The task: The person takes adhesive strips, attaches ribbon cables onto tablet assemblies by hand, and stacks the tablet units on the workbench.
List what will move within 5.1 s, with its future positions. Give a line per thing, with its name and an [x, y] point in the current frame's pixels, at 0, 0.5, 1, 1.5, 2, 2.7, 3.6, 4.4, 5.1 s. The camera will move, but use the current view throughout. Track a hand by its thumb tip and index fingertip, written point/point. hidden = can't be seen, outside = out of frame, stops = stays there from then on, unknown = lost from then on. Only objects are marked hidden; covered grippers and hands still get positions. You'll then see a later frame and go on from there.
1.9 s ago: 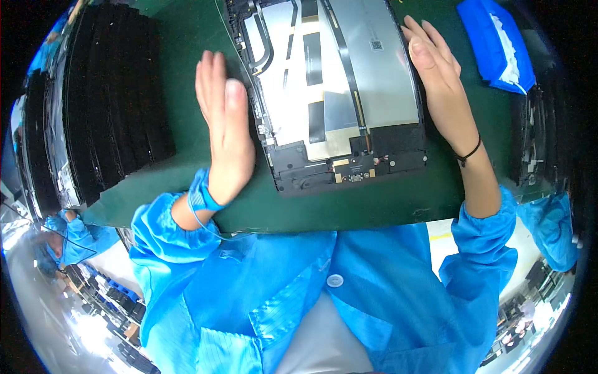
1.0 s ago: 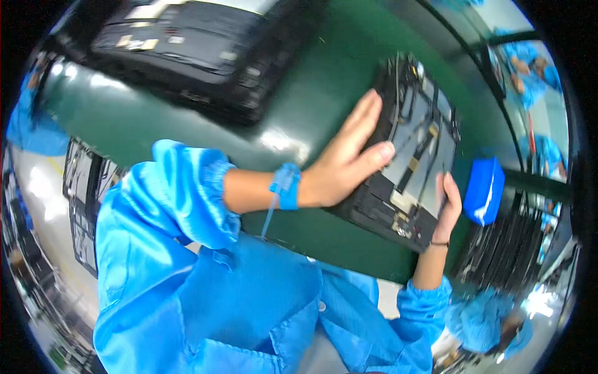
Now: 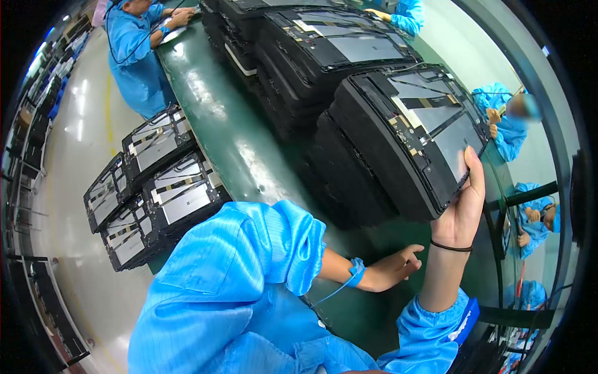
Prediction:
stack of tablet assemblies: [411, 136] [415, 128] [428, 117] stops
left hand: [420, 263]/[422, 249] [418, 269]/[424, 262] [422, 271]/[425, 259] [416, 287]/[415, 288] [410, 310]/[412, 310] stops
right hand: [470, 149]/[458, 140] [467, 156]/[458, 151] [475, 186]/[462, 164] [418, 271]/[417, 257] [422, 307]/[425, 293] [416, 308]/[421, 295] [417, 308]/[421, 296] [416, 307]/[420, 293] [457, 349]/[458, 347]

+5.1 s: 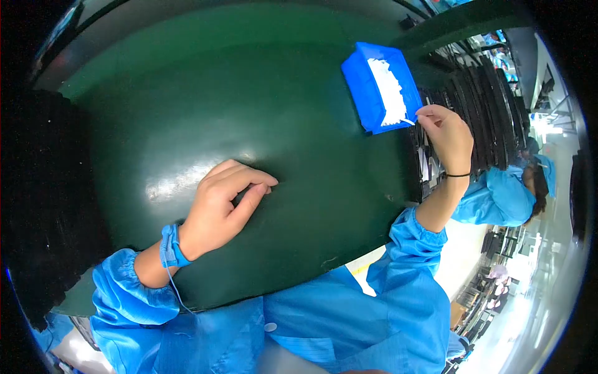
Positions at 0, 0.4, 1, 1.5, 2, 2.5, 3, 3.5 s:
left hand: [262, 187]/[270, 183] [264, 188]/[271, 185] [259, 195]/[266, 191] [262, 197]/[268, 195] [261, 202]/[268, 200] [258, 200]/[265, 199] [268, 195]/[274, 193] [268, 195]/[274, 192]
right hand: [424, 117]/[424, 112] [412, 124]/[420, 130] [398, 91]/[398, 91] [377, 117]/[382, 84] [370, 106]/[377, 80] [392, 93]/[387, 86] [403, 93]/[406, 77] [381, 92]/[378, 71]

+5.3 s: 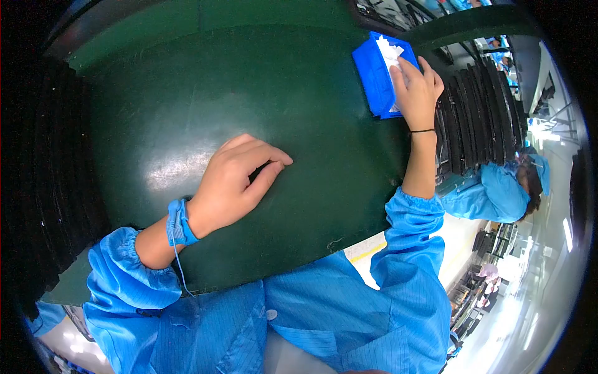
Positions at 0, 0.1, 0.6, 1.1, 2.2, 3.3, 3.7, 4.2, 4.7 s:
tablet assembly: [385, 15] [385, 15] [385, 15] [385, 15] [385, 15] [331, 4] [332, 3] outside [266, 98]
right hand: [394, 70]/[400, 59] [392, 71]/[398, 59] [383, 76]/[379, 56] [391, 67]/[394, 48] [417, 62]/[412, 56] outside outside unknown

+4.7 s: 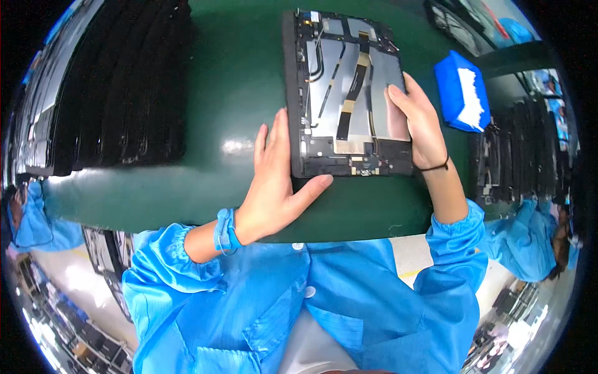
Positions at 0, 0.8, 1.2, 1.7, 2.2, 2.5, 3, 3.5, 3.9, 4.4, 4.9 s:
tablet assembly: [350, 93] [338, 109] [334, 105] stops
wide black ribbon cable: [355, 86] [355, 86] [355, 86] [326, 177] [339, 198] [347, 106] [343, 110] [343, 109] [343, 108] [333, 105] [326, 95]
narrow black ribbon cable: [371, 98] [371, 98] [371, 98] [371, 98] [371, 98] [371, 98] [371, 98] [371, 98] [371, 98] [371, 98] [373, 173]
white backing strip: hidden hidden hidden [327, 179] [395, 90] [485, 102] hidden hidden hidden hidden hidden
left hand: [319, 175]/[282, 109] [309, 198]/[285, 134] [309, 141]/[302, 97] [313, 160]/[327, 162] [319, 175]/[333, 180] [343, 112]/[339, 107] [330, 115]/[329, 109] [326, 116]/[323, 109] [326, 114]/[327, 102] [334, 86]/[335, 65] [354, 154]/[373, 150]
right hand: [389, 85]/[381, 73] [389, 137]/[396, 92] [387, 118]/[396, 82] [352, 145]/[347, 125] [408, 91]/[408, 85] [492, 104]/[494, 100] [377, 175]/[371, 160] [363, 196]/[359, 179] [354, 176]/[356, 154] [398, 113]/[389, 109] [386, 127]/[383, 120]

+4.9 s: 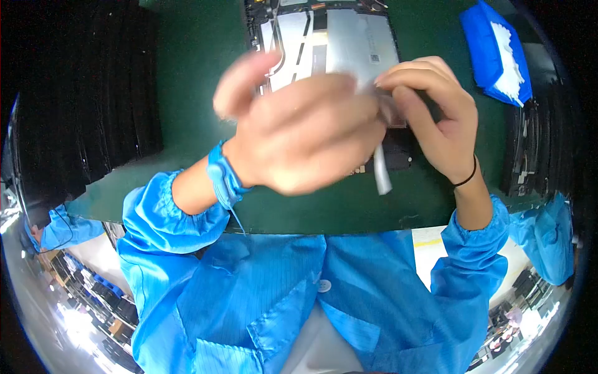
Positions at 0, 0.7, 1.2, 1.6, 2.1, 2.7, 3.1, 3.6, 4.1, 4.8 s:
narrow black ribbon cable: [381, 154] [340, 183] [358, 65] [376, 67] [391, 67] [385, 72] [375, 75] stops
thin white backing strip: [382, 173] [346, 98] hidden hidden hidden hidden hidden hidden hidden hidden
left hand: [350, 132]/[376, 128] [309, 169]/[331, 176] [344, 73]/[344, 63] [347, 72]/[348, 62] [371, 71]/[370, 62] [362, 71]/[357, 64] [347, 70]/[341, 60] [338, 68]/[332, 59] [334, 67]/[329, 59] [331, 65]/[329, 57]
right hand: [398, 92]/[392, 82] [355, 82]/[358, 77] [518, 85]/[524, 76] [387, 147]/[373, 133] [388, 145]/[373, 133] [387, 146]/[375, 134] [386, 148]/[376, 134] [377, 148]/[367, 132] [374, 147]/[363, 131] [371, 142]/[361, 126]

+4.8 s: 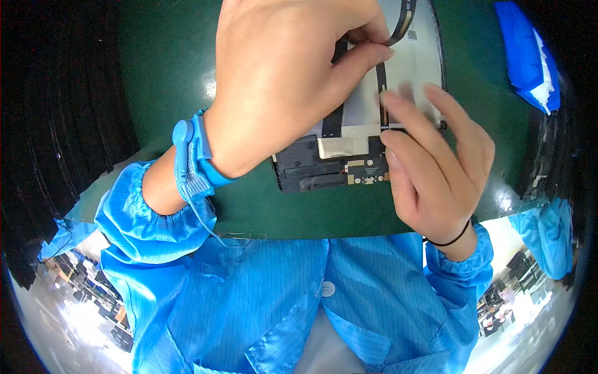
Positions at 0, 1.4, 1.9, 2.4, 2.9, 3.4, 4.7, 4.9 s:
tablet assembly: hidden hidden outside [423, 27] [379, 91] [372, 85] stops
narrow black ribbon cable: [385, 51] hidden [412, 56] hidden hidden hidden hidden hidden
wide black ribbon cable: hidden hidden hidden [501, 19] [501, 19] [379, 200] [398, 142] [393, 106]
left hand: [365, 49]/[365, 39] [327, 48]/[327, 3] unknown

